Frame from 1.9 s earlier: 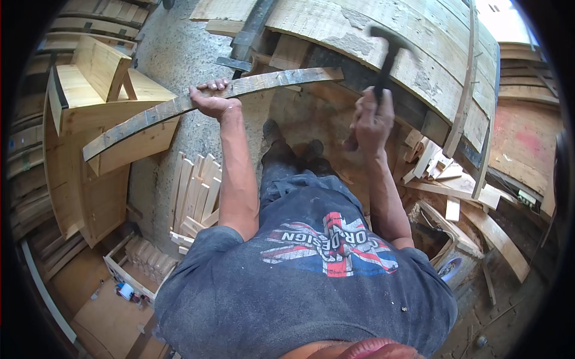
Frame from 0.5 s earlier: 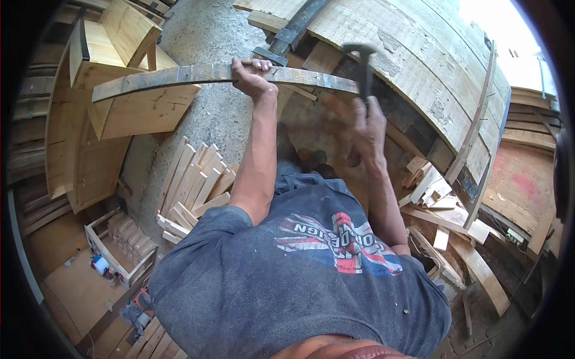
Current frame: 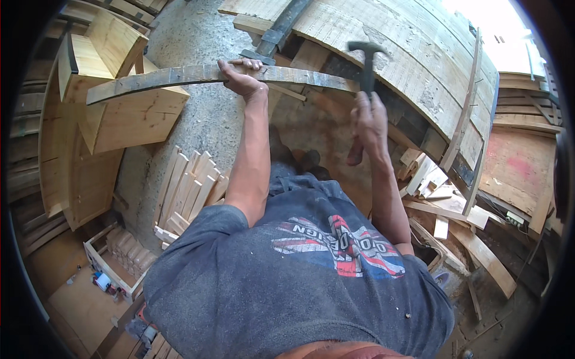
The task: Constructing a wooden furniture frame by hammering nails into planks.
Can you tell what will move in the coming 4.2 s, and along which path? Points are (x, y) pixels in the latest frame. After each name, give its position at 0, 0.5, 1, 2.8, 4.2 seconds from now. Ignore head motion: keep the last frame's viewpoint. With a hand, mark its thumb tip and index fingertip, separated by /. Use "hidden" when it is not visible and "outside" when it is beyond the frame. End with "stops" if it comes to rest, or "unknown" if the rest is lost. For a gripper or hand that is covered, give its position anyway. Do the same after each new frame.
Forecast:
long weathered wooden slat: (225, 73) (227, 75) (229, 76) (213, 45) outside
claw hammer: (367, 90) (330, 113) (349, 106) (383, 55) (475, 20)
left hand: (216, 62)/(239, 65) (221, 60)/(243, 64) (215, 67)/(236, 68) (240, 38)/(248, 43) (307, 29)/(309, 32)
right hand: (361, 96)/(358, 103) (332, 110)/(327, 122) (348, 105)/(340, 116) (367, 76)/(364, 73) outside

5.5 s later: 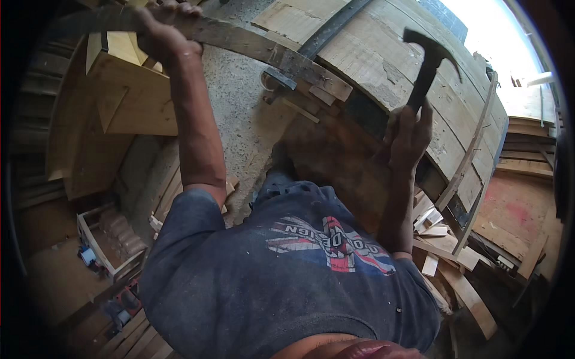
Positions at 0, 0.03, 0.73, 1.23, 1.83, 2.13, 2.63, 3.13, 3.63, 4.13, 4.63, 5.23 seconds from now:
long weathered wooden slat: (208, 31) (211, 34) (227, 50) (241, 46) (239, 43) (234, 46) (244, 52) (241, 48) (240, 46) (246, 47) (260, 94) (264, 113)
claw hammer: (419, 92) (413, 100) (394, 125) (398, 128) (410, 105) (412, 107) (423, 107) (425, 135) (422, 132) (424, 135) (410, 140) (353, 140)
left hand: (155, 7)/(176, 5) (134, 18)/(157, 9) (136, 51)/(163, 36) (152, 54)/(171, 41) (160, 27)/(176, 24) (153, 35)/(171, 31) (143, 29)/(174, 18) (163, 19)/(185, 18) (156, 19)/(183, 18) (149, 13)/(166, 14) (225, 80)/(232, 85) (237, 102)/(244, 112)
right hand: (413, 107)/(421, 89) (405, 114)/(412, 96) (398, 134)/(389, 115) (397, 138)/(396, 120) (418, 113)/(415, 96) (416, 115)/(412, 94) (428, 124)/(423, 99) (439, 132)/(429, 126) (436, 133)/(424, 123) (427, 140)/(415, 127) (398, 143)/(401, 135) (349, 145)/(351, 147)

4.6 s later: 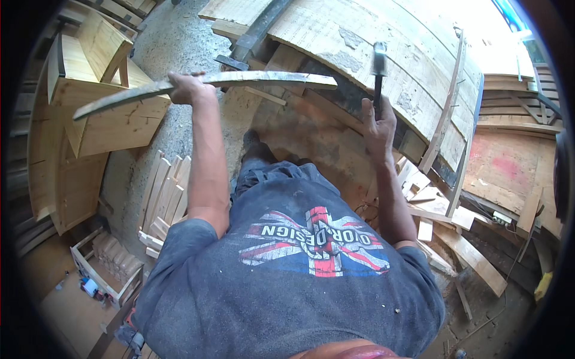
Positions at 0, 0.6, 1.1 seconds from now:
long weathered wooden slat: (208, 81) (220, 100) (223, 96)
claw hammer: (377, 94) (317, 107) (328, 109)
left hand: (170, 75)/(179, 80) (190, 95)/(200, 104) (189, 93)/(199, 104)
right hand: (364, 100)/(366, 91) (314, 114)/(317, 116) (328, 113)/(325, 118)

